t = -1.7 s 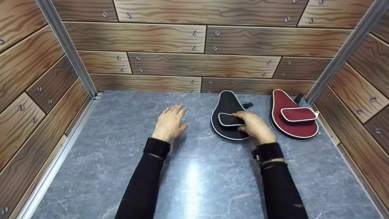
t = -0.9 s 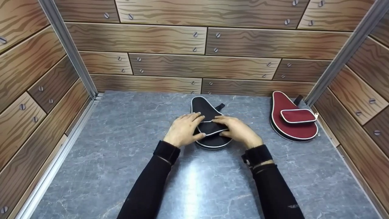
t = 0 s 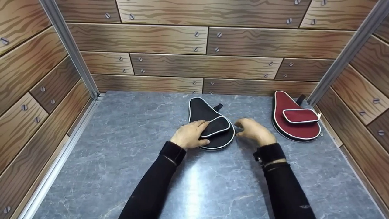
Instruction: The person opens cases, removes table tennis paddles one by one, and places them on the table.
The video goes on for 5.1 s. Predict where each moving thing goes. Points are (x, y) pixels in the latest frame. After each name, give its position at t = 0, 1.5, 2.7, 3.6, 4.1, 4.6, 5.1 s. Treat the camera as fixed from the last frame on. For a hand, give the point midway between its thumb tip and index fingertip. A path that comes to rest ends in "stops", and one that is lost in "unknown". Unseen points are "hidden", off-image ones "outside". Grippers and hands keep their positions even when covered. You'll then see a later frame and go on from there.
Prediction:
black paddle case with white piping: (210, 125) (207, 129) (204, 126) (202, 120) (201, 117) (202, 117) (204, 119)
left hand: (214, 134) (210, 127) (202, 128) (203, 123) (203, 120) (203, 120) (202, 126)
right hand: (240, 134) (240, 130) (235, 125) (235, 132) (230, 135) (228, 135) (235, 130)

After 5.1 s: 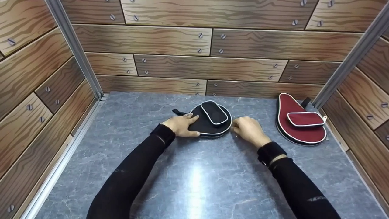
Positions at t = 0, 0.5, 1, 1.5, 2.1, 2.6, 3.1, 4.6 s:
black paddle case with white piping: (207, 121) (209, 126) (211, 133) (209, 137) (206, 138) (205, 135) (203, 130) (190, 119)
left hand: (205, 128) (209, 139) (210, 149) (210, 145) (211, 146) (211, 142) (211, 136) (202, 125)
right hand: (239, 132) (241, 127) (240, 124) (235, 124) (233, 126) (232, 127) (229, 130) (220, 138)

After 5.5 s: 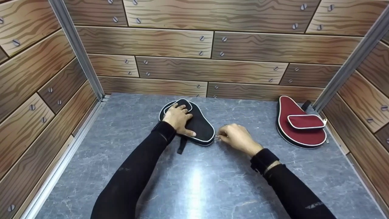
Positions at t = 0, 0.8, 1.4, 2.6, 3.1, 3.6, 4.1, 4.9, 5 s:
black paddle case with white piping: (190, 122) (192, 124) (193, 124) (193, 124) (196, 126) (206, 137) (210, 140) (205, 133) (204, 133)
left hand: (199, 128) (196, 132) (196, 132) (196, 132) (197, 135) (205, 145) (206, 147) (204, 130) (204, 130)
right hand: (223, 140) (231, 129) (232, 131) (221, 144) (229, 133) (229, 132) (228, 137) (225, 144) (225, 144)

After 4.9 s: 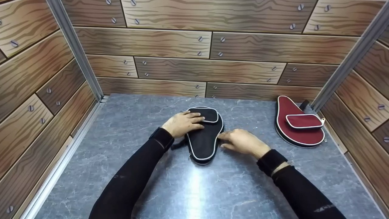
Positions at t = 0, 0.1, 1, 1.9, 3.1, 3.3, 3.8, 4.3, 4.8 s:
black paddle case with white piping: (204, 133) (203, 133) (203, 127) (202, 127) (195, 125) (192, 123) (188, 122) (193, 123) (201, 124)
left hand: (203, 130) (203, 130) (219, 147) (209, 133) (192, 118) (189, 115) (180, 111) (176, 114) (184, 124)
right hand: (224, 144) (223, 144) (227, 142) (226, 140) (227, 141) (228, 141) (230, 141) (236, 139) (240, 132)

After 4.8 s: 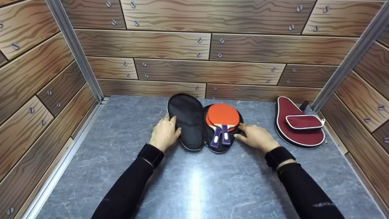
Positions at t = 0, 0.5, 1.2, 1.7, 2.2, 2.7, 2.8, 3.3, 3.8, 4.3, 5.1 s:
black paddle case with white piping: (201, 125) (207, 125) (208, 125) (207, 122) (207, 123) (207, 123) (207, 123) (208, 123) (207, 123) (210, 129) (210, 127)
red table tennis paddle with purple handle: (224, 118) (224, 118) (224, 118) (224, 118) (230, 115) (229, 115) (229, 114) (227, 111) (226, 110) (224, 106) (199, 96)
left hand: (184, 125) (188, 130) (209, 127) (231, 136) (242, 141) (242, 141) (242, 140) (240, 140) (234, 130) (228, 118) (198, 111)
right hand: (240, 133) (245, 131) (247, 132) stops

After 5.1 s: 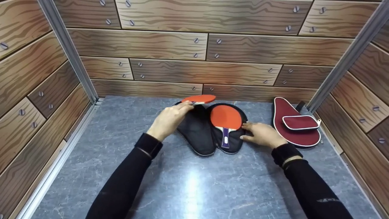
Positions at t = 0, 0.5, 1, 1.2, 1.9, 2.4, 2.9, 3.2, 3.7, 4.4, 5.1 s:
red table tennis paddle with purple handle: (197, 100) (178, 97) (161, 97) (154, 98) (132, 101) (122, 105) (117, 106) stops
left hand: (195, 113) (175, 111) (159, 112) (153, 113) (132, 115) (127, 121) (121, 125) (119, 129) (121, 130) (151, 119) (186, 119)
right hand: (245, 135) (241, 142) (241, 144) stops

